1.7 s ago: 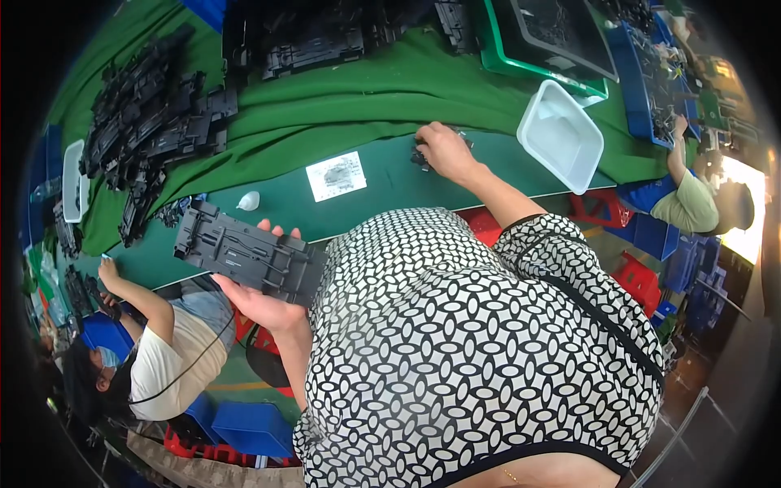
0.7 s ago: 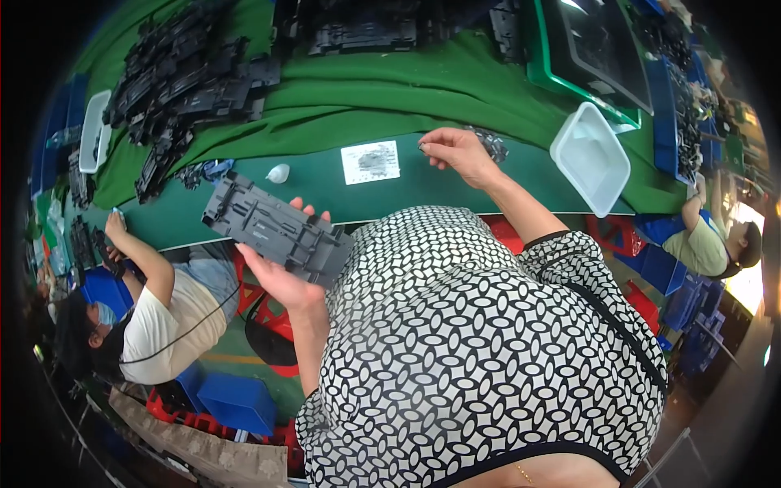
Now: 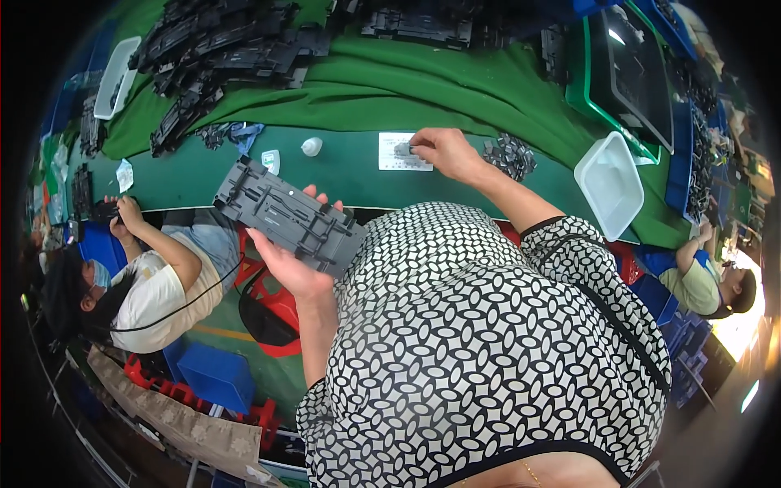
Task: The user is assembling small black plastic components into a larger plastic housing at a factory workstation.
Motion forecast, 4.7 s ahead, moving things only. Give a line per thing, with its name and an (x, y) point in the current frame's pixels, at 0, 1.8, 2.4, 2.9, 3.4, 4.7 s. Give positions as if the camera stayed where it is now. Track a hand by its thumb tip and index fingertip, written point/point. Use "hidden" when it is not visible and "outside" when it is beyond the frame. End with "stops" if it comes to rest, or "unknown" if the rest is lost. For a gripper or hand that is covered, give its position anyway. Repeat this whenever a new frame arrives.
black plastic toy car chassis: (289, 217) (291, 193) (319, 156) (319, 163) (316, 160) (296, 157)
small black plastic clip: (404, 150) (410, 147) (375, 227) (362, 242) (362, 242) (367, 229)
left hand: (251, 232)/(284, 188) (246, 201)/(291, 158) (270, 155)/(342, 127) (271, 157)/(346, 135) (273, 154)/(351, 131) (282, 206)/(304, 125)
right hand: (417, 151)/(417, 148) (422, 144)/(426, 149) (390, 231)/(382, 221) (384, 247)/(373, 239) (388, 245)/(373, 239) (377, 227)/(379, 242)

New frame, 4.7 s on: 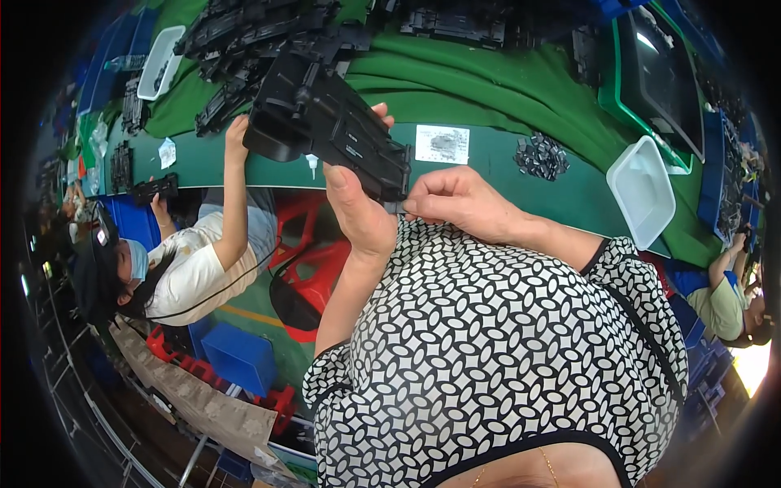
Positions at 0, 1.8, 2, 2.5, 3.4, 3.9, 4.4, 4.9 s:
black plastic toy car chassis: (339, 127) (317, 33) outside outside outside outside outside hidden
black plastic toy car chassis: hidden hidden hidden hidden outside (470, 107) (427, 172) (390, 144)
left hand: (324, 169)/(348, 106) (311, 166)/(344, 135) (312, 178)/(342, 151) (342, 175)/(364, 157) (355, 181)/(375, 167) (389, 114)/(387, 87) (384, 118)/(454, 109) (423, 146)/(389, 97)
right hand: (410, 205)/(412, 219) (351, 44)/(357, 49) (299, 7)/(307, 16) outside outside (495, 153)/(495, 144) (496, 92)/(483, 81) (479, 146)/(469, 142)

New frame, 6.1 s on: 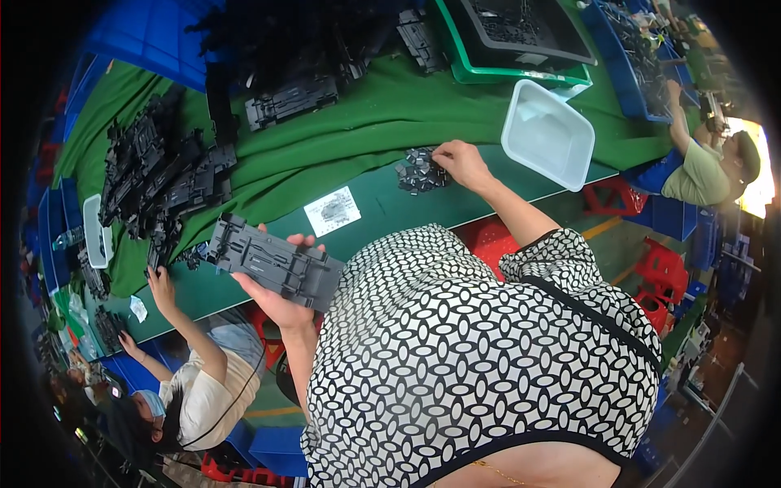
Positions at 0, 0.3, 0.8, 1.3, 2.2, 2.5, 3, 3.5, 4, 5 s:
black plastic toy car chassis: (276, 264) (272, 272) (268, 293) (266, 298) (266, 290) (269, 285) (271, 281) (263, 281) (250, 283) (243, 287)
small black plastic clip: (431, 155) (411, 160) (351, 196) (354, 227) (349, 207) (330, 209) (331, 208) (335, 207) (317, 241) (316, 288)
left hand: (234, 273)/(266, 227) (233, 284)/(261, 235) (232, 312)/(253, 260) (233, 315)/(252, 264) (233, 306)/(255, 257) (233, 305)/(264, 252) (240, 298)/(270, 253) (234, 302)/(261, 253) (221, 309)/(249, 256) unknown
right hand: (436, 161)/(437, 154) (417, 158)/(415, 160) (357, 191)/(358, 192) (355, 219)/(356, 219) (355, 207)/(355, 205) (344, 205)/(340, 203) (339, 206)/(340, 203) (344, 206)/(343, 204) (322, 236)/(328, 238) (340, 280)/(321, 285)

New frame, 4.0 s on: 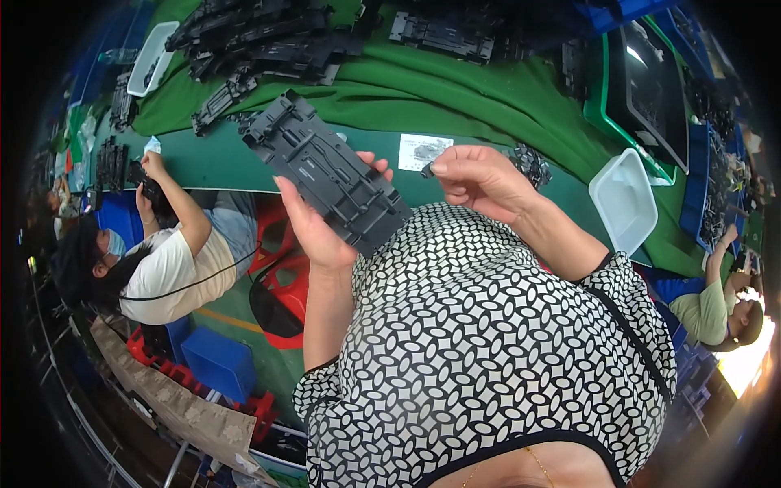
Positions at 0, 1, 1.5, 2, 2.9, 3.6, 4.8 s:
black plastic toy car chassis: (327, 172) (326, 170) (326, 169) (308, 201) (316, 221) (331, 182) (335, 180)
small black plastic clip: (427, 170) (412, 214) (409, 215) (411, 217) (410, 221) hidden hidden
right hand: (437, 168)/(439, 173) (439, 219)/(425, 213) (442, 227)/(425, 215) (423, 220)/(422, 241) (419, 227)/(420, 251) (522, 157)/(522, 148) (521, 157)/(517, 157)

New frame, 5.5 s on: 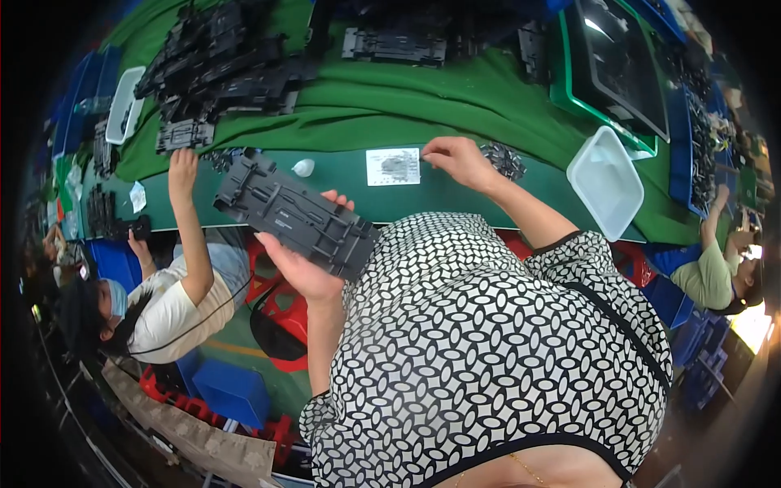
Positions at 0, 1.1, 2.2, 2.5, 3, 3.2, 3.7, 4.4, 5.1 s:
black plastic toy car chassis: (297, 216) hidden (300, 214) (300, 213) (306, 184) (306, 182) (312, 180) (307, 177) (295, 185)
small black plastic clip: (421, 156) (386, 157) (392, 165) (401, 173) (369, 235) (362, 253) stops
right hand: (430, 158)/(426, 155) (394, 159)/(395, 155) (405, 169)/(404, 166) (406, 170)/(408, 173) (385, 237)/(380, 229) (382, 254)/(374, 248) (383, 255)/(369, 251) (385, 258)/(372, 255) (389, 253)/(375, 252)

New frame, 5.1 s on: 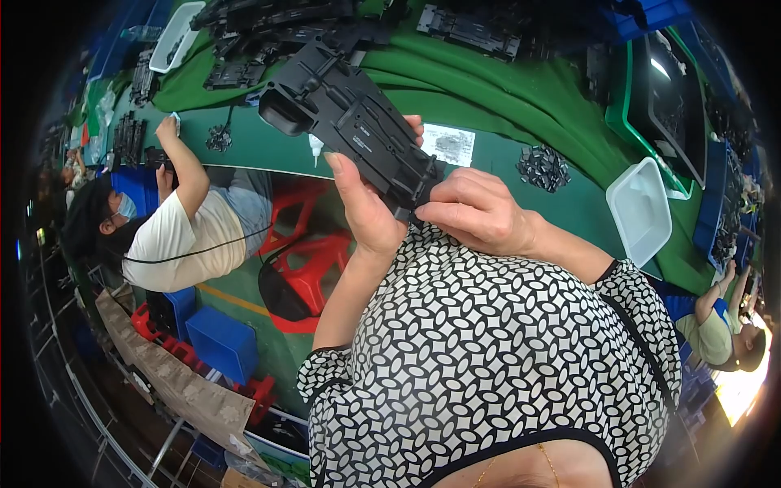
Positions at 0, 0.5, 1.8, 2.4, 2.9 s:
black plastic toy car chassis: (359, 128) (360, 131) (362, 136) outside outside
left hand: (317, 157)/(384, 110) (322, 154)/(388, 114) (316, 135)/(370, 106) (301, 177)/(332, 153) (336, 158)/(367, 145)
right hand: (439, 220)/(429, 213) (438, 222)/(429, 215) (436, 161)/(441, 173) outside/(306, 12) outside

